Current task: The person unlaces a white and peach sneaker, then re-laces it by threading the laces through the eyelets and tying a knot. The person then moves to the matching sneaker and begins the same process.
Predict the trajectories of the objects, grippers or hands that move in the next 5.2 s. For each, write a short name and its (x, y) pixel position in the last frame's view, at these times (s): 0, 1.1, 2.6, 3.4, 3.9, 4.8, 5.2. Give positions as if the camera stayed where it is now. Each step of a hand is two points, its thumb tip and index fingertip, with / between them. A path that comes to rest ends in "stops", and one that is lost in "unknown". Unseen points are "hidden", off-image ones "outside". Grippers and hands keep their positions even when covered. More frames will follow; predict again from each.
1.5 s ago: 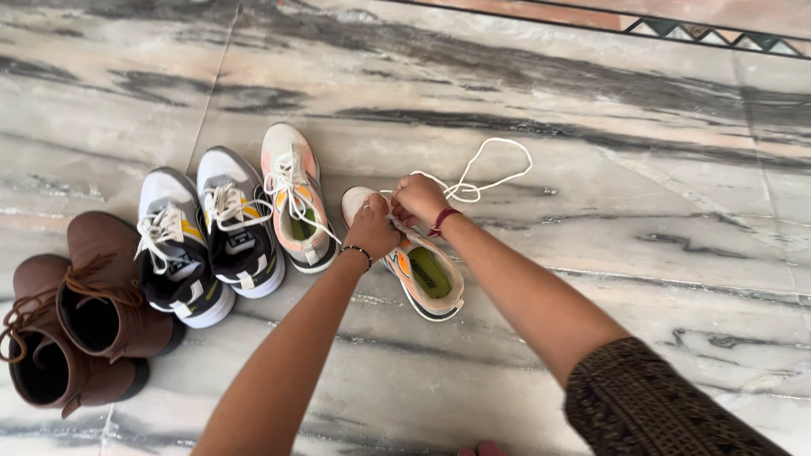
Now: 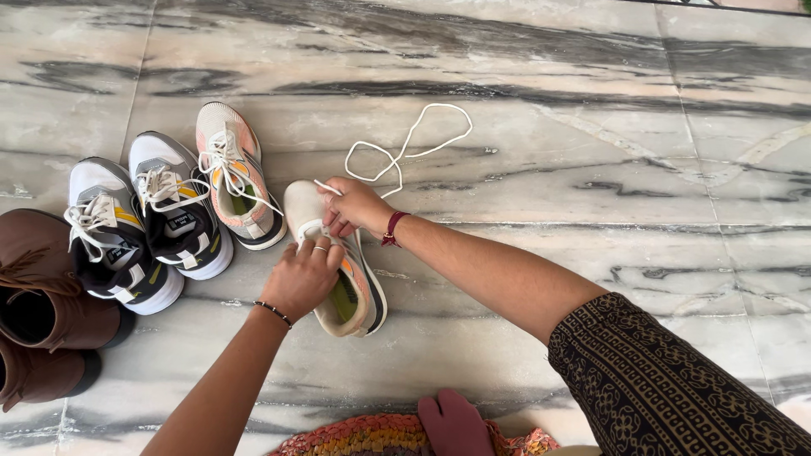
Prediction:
white and peach sneaker: (335, 260) (332, 278) (327, 274) (332, 273) (335, 274) (333, 263) (331, 262)
left hand: (330, 268)/(330, 251) (309, 251)/(305, 233) (311, 274)/(320, 258) (326, 273)/(331, 258) (322, 274)/(331, 259) (328, 284)/(333, 269) (339, 299)/(348, 284)
right hand: (328, 198)/(318, 193) (323, 206)/(324, 211) (347, 271)/(343, 251) (353, 251)/(354, 260) (318, 246)/(319, 228) (330, 231)/(329, 224) (332, 232)/(332, 226)

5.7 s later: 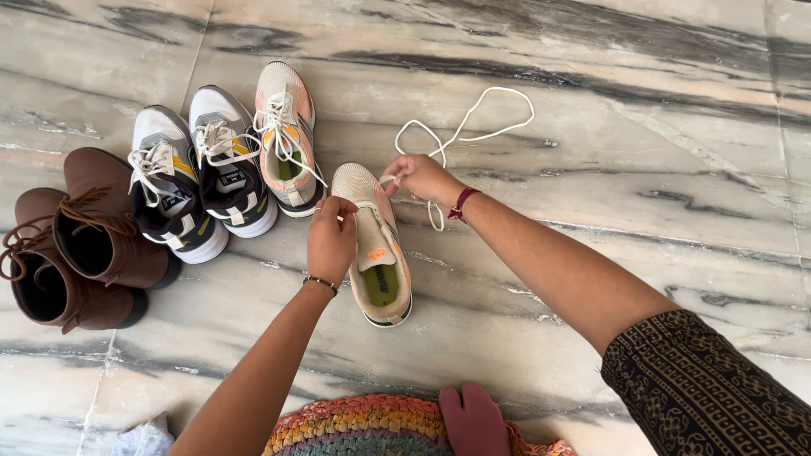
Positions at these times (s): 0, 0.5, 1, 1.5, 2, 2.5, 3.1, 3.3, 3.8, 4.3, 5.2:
left hand: (348, 214)/(351, 208) (363, 215)/(366, 209) (372, 217)/(369, 214) (374, 216)/(369, 212) (373, 215)/(370, 211) (367, 214)/(365, 211) (368, 212)/(360, 206) (360, 214)/(353, 203) (368, 217)/(365, 211) (362, 208)/(363, 196) (360, 218)/(363, 203)
right hand: (397, 181)/(388, 180) (390, 200)/(389, 199) (387, 204)/(388, 201) (387, 206)/(388, 203) (383, 208)/(387, 205) (379, 208)/(382, 204) (380, 218)/(384, 209) (380, 217)/(384, 201) (378, 217)/(381, 210) stops

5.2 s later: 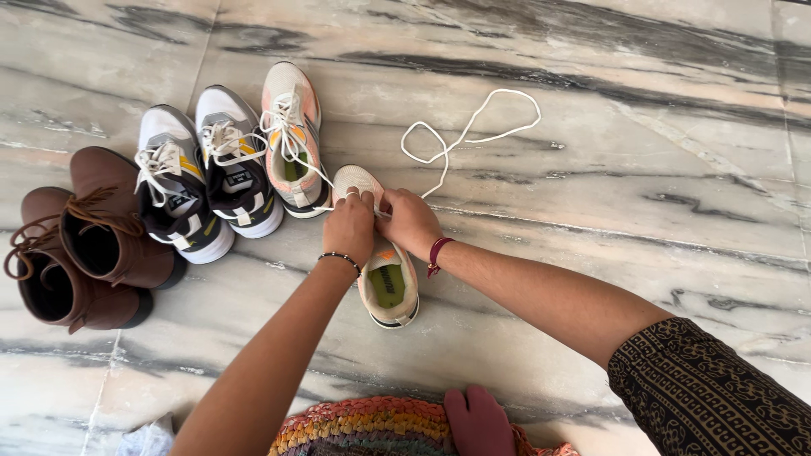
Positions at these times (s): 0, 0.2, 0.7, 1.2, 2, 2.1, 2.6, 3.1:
white shoelace: (446, 151) (446, 152) (427, 188) (421, 187) (388, 212) (387, 211) (375, 204) (367, 193)
left hand: (363, 221)/(366, 206) (365, 217)/(366, 207) (288, 211)/(282, 207) (361, 212)/(362, 201) (368, 209)/(367, 199) (365, 206)/(364, 196) (352, 203)/(353, 188) (367, 175)/(359, 184)
right hand: (378, 222)/(386, 212) (379, 222)/(386, 211) (382, 222)/(390, 210) (376, 222)/(391, 211) (380, 218)/(387, 203) (382, 220)/(389, 206) (381, 218)/(387, 202) (368, 168)/(366, 169)

